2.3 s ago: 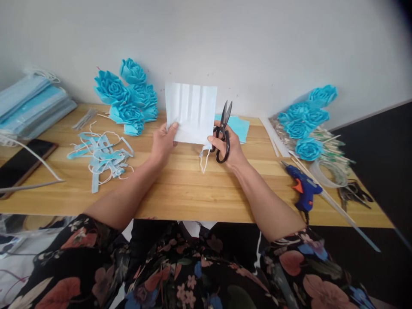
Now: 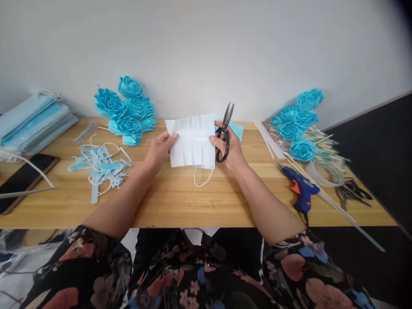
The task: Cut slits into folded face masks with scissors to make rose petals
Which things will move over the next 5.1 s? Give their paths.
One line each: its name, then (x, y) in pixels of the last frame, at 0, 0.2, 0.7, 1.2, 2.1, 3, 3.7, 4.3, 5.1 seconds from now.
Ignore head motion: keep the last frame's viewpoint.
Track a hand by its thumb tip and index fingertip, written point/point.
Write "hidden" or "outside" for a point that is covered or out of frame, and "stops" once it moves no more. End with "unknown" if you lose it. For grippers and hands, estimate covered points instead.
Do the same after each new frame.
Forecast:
white and blue pleated face mask piece: (192, 141) (192, 138) (190, 139) (187, 138) (181, 139) (161, 126) (170, 131) stops
black-handled scissors: (223, 132) (225, 131) (222, 133) (213, 137) (210, 141) (198, 153) stops
left hand: (180, 134)/(179, 135) (180, 135)/(179, 132) (181, 136)/(185, 136) (191, 144)/(189, 135) (187, 139)/(184, 136) (164, 123)/(161, 119) (174, 128)/(173, 127) stops
right hand: (209, 137)/(212, 124) (211, 136)/(213, 123) (209, 139)/(210, 123) (200, 141)/(200, 130) (195, 147)/(198, 133) (189, 155)/(186, 155) (189, 153)/(188, 156) (188, 152)/(193, 160) (189, 151)/(200, 164)

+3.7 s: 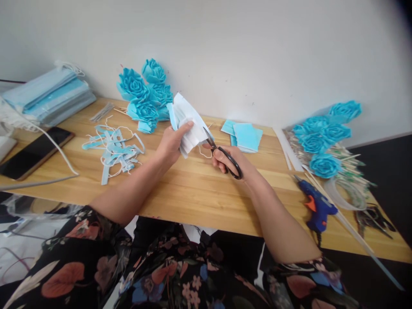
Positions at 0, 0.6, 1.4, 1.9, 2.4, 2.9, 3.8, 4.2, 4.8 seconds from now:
right hand: (207, 150)/(203, 153) (208, 149)/(208, 158) (207, 148)/(215, 163) (207, 149)/(204, 153) (206, 151)/(202, 153) (207, 151)/(210, 136) (207, 151)/(213, 129) stops

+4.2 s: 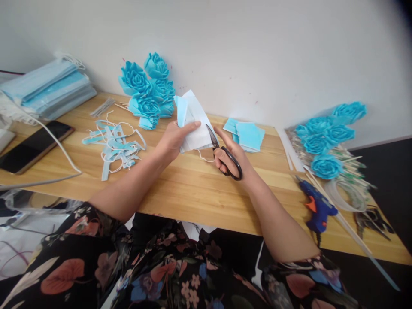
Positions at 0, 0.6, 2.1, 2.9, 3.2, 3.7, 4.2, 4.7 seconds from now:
white and blue pleated face mask piece: (192, 120) (192, 120) (197, 122) (195, 121) (195, 120) (197, 121) (201, 124) (201, 124)
left hand: (204, 121)/(197, 121) (202, 120)/(195, 120) (209, 126)/(202, 128) (207, 124)/(200, 126) (206, 123)/(199, 124) (209, 126)/(201, 127) (213, 131)/(205, 132) (212, 131)/(205, 131)

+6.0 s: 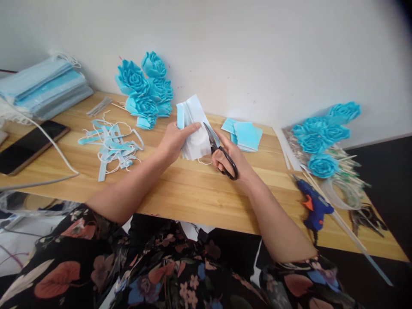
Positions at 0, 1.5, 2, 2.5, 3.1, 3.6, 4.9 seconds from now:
white and blue pleated face mask piece: (194, 129) (198, 135) (198, 134) (196, 136) (199, 141) stops
left hand: (204, 124)/(197, 124) (209, 131)/(202, 132) (209, 131)/(203, 132) (206, 126)/(198, 127) (209, 133)/(203, 133) (209, 131)/(202, 133) (207, 129)/(200, 131)

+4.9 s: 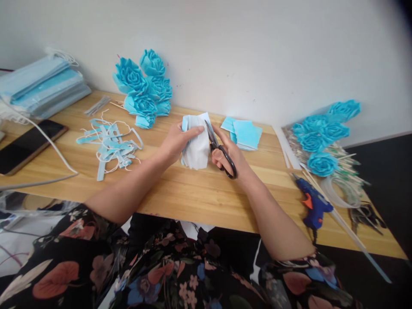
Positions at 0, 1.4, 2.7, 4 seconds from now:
white and blue pleated face mask piece: (196, 142) (197, 143) (196, 148) (188, 190)
black-handled scissors: (216, 148) (217, 147) (217, 148) (247, 131)
left hand: (206, 128)/(199, 130) (209, 128)/(201, 130) (210, 129)/(199, 133) (211, 135)/(206, 145)
right hand: (212, 150)/(211, 125) (207, 146)/(209, 125) (210, 147)/(208, 127) (260, 123)/(232, 116)

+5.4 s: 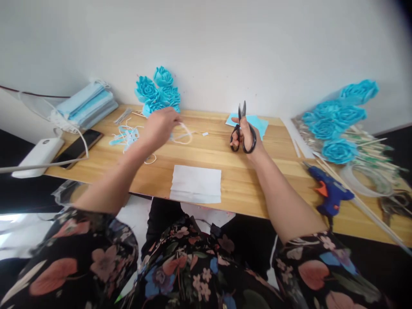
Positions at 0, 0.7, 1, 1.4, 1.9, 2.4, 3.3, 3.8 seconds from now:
white and blue pleated face mask piece: (196, 184) (196, 184) (196, 184) (196, 184) (202, 185) (212, 172) (210, 128) (214, 130)
black-handled scissors: (243, 129) (249, 124) (261, 162) (261, 160) (270, 166) stops
bunch of mask edge strips with ear loop: (183, 132) (146, 138) stops
left hand: (179, 123)/(182, 127) (195, 141)/(200, 135) (203, 134)/(206, 135) (149, 132)/(151, 137) (156, 154)/(159, 147) (147, 151)/(151, 139) (208, 117)/(210, 123) (205, 116)/(209, 124)
right hand: (243, 115)/(232, 121) (234, 121)/(239, 117) (259, 166)/(256, 154) (242, 171)/(239, 159) (211, 176)/(211, 171) (226, 161)/(227, 161) (227, 114)/(229, 131) (237, 116)/(234, 132)

